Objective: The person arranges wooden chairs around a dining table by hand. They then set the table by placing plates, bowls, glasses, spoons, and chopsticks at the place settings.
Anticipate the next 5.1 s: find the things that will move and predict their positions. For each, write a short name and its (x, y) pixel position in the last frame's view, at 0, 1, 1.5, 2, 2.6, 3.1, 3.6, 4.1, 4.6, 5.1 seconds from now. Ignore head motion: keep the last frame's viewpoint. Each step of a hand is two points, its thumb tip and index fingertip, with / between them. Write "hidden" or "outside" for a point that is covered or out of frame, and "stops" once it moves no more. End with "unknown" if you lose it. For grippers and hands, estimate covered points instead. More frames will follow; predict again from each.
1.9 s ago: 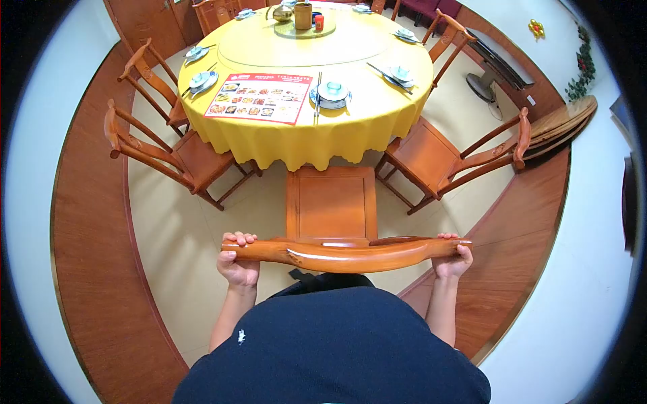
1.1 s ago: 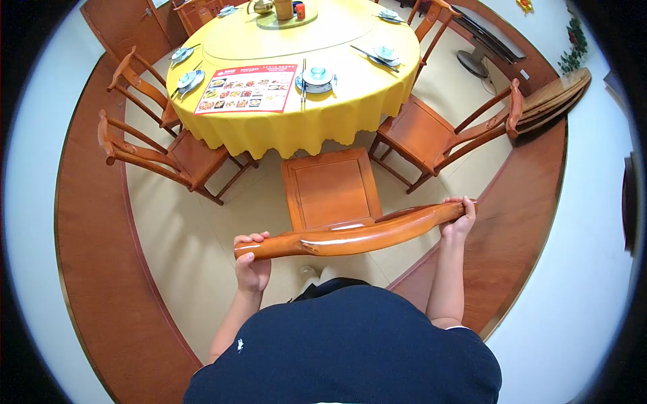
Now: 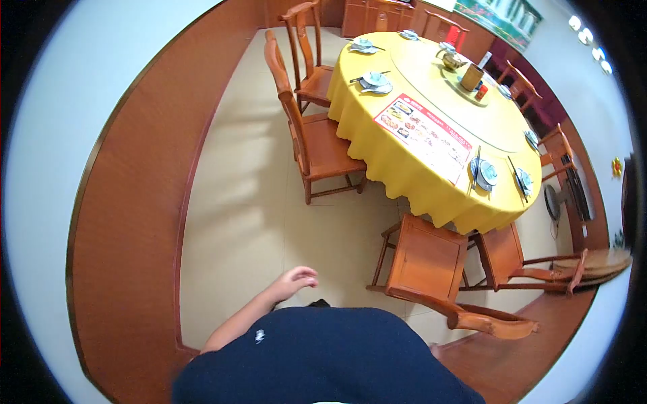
wooden chair: (311, 139) (297, 105) (296, 108) (281, 106) (272, 111) (272, 113) (268, 117) (275, 123) (284, 133) (284, 133)
wooden chair: (308, 63) (308, 63) (308, 63) (308, 63) (308, 63) (308, 63) (308, 63) (308, 63) (308, 63) (309, 40)
left hand: (311, 280)/(315, 275) (252, 35)/(253, 38) (271, 28)/(271, 30) (243, 34)/(243, 36) (232, 40)/(232, 42) (232, 39)/(232, 41) (232, 39)/(232, 41) (231, 40)/(240, 47) (237, 24)/(242, 27) (298, 2)/(302, 5)
right hand: (426, 340)/(420, 340) (287, 86)/(298, 85) (287, 85)/(290, 85) (260, 88)/(265, 87) (241, 99)/(246, 99) (243, 103)/(249, 103) (240, 104)/(246, 104) (245, 111)/(252, 109) (228, 124)/(226, 128) (281, 12)/(293, 14)

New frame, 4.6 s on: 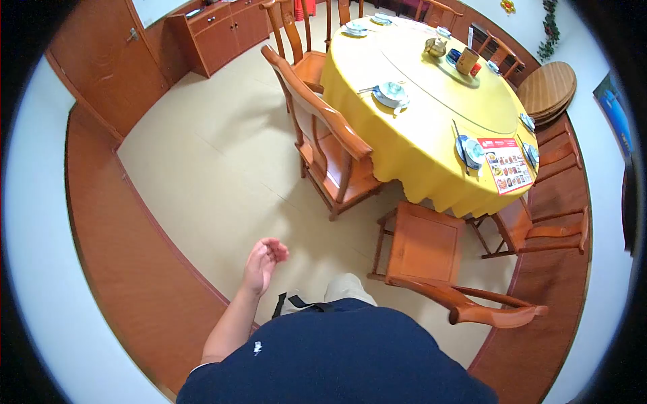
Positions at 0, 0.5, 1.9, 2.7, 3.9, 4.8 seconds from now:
wooden chair: (329, 151) (325, 137) (277, 152) (277, 153) (282, 156) (295, 164)
left hand: (265, 248)/(276, 240) (247, 70)/(252, 72) (211, 64)/(211, 68) (211, 65)/(211, 68) (214, 64)/(217, 69) (197, 46)/(199, 49)
right hand: (395, 326)/(395, 328) (360, 139)/(377, 129) (285, 182)/(274, 178) (290, 181)/(279, 178) (287, 184)/(279, 179) (218, 141)/(216, 146)

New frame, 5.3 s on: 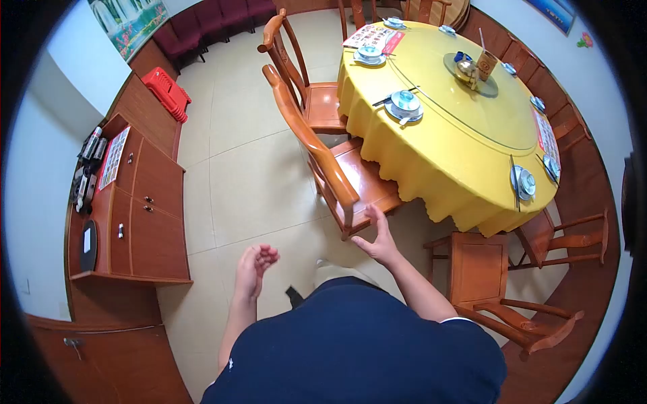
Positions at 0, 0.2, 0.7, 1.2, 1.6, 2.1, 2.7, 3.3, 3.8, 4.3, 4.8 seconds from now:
wooden chair: (342, 177) (339, 170) (334, 169) (329, 172) (305, 189) (302, 192) (295, 181) (314, 192) stops
wooden chair: (305, 89) (305, 89) (305, 89) (305, 89) (305, 89) (305, 89) (305, 89) (305, 89) (305, 89) (307, 78) (300, 76)
left hand: (256, 248)/(267, 248) (226, 170)/(236, 170) (266, 62)/(273, 66) (245, 66)/(246, 69) (210, 98)/(213, 101) (208, 108)/(211, 111) (209, 102)/(218, 106) (190, 126)/(198, 129) (202, 65)/(208, 66) (273, 11)/(277, 13) (278, 8)/(279, 8)
right hand: (356, 240)/(371, 212) (340, 212)/(361, 186) (351, 189)/(353, 181) (331, 218)/(336, 210) (294, 257)/(300, 248) (291, 260)/(295, 252) (296, 251)/(311, 232) (276, 230)/(278, 237) (228, 97)/(232, 97) (262, 41)/(275, 44) (253, 36)/(253, 38)

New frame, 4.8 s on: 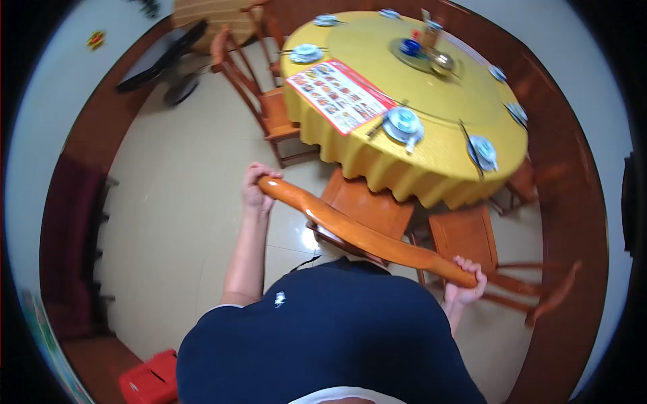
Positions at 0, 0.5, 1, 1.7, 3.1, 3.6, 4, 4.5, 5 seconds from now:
wooden chair: (364, 222) (343, 250) (342, 254) (342, 253) (330, 230) stops
wooden chair: (258, 99) (258, 99) (258, 99) (258, 99) (258, 99) (254, 87) (258, 88) (250, 93) (226, 102)
left hand: (262, 167)/(260, 167) (209, 233)/(208, 232) (215, 241)/(215, 240) (220, 234)/(221, 232) (158, 152)/(159, 154) (177, 69)/(182, 70) (219, 26)/(225, 27) (219, 22)/(220, 23) (189, 37)/(190, 38)
right hand: (482, 273)/(474, 273) (443, 351)/(436, 351) (439, 348)/(431, 348) (439, 343)/(432, 343) (208, 73)/(212, 78) (202, 64)/(217, 58) (210, 57)/(217, 55) (202, 59)/(208, 57) (162, 79)/(166, 77)

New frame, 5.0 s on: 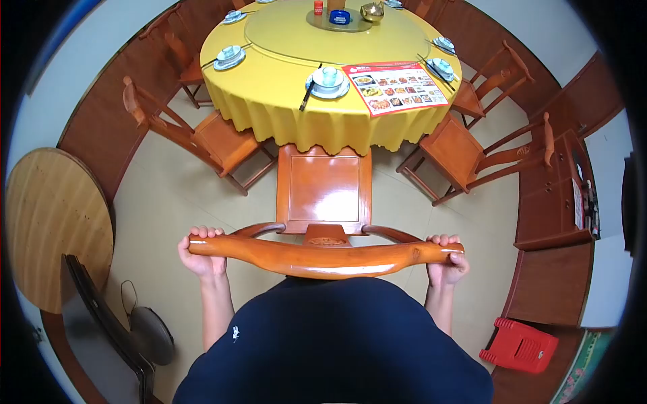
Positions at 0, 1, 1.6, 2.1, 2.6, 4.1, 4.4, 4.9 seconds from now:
wooden chair: (197, 139) (197, 139) (197, 139) (197, 139) (184, 123) (154, 130) (149, 136) (152, 137)
left hand: (186, 237)/(196, 234) (204, 250)/(215, 248) (181, 306)/(189, 298) (113, 224)/(119, 220) (94, 154)/(101, 151) (99, 95)/(102, 94) stops
right hand: (453, 256)/(453, 243) (465, 255)/(462, 243) (278, 223)/(267, 200) (127, 154)/(128, 146) (130, 130)/(147, 116) (98, 140)/(103, 137) (95, 146)/(99, 143) (97, 149)/(101, 146)

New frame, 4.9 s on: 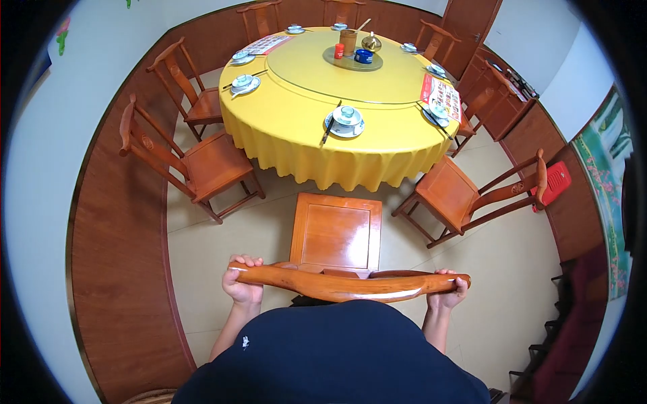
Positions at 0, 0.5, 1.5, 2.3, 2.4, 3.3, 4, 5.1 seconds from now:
left hand: (235, 271)/(241, 263) (240, 275)/(245, 264) (325, 340)/(318, 340) (443, 289)/(435, 292) (462, 275)/(455, 281) (524, 218)/(522, 222) (515, 151)/(514, 154) (516, 171)/(516, 175)
right hand: (459, 280)/(453, 274) (464, 276)/(456, 271) (426, 373)/(425, 376) (502, 311)/(502, 315) (513, 299)/(513, 302) (550, 230)/(551, 232) (535, 165)/(535, 166) (506, 139)/(508, 139)

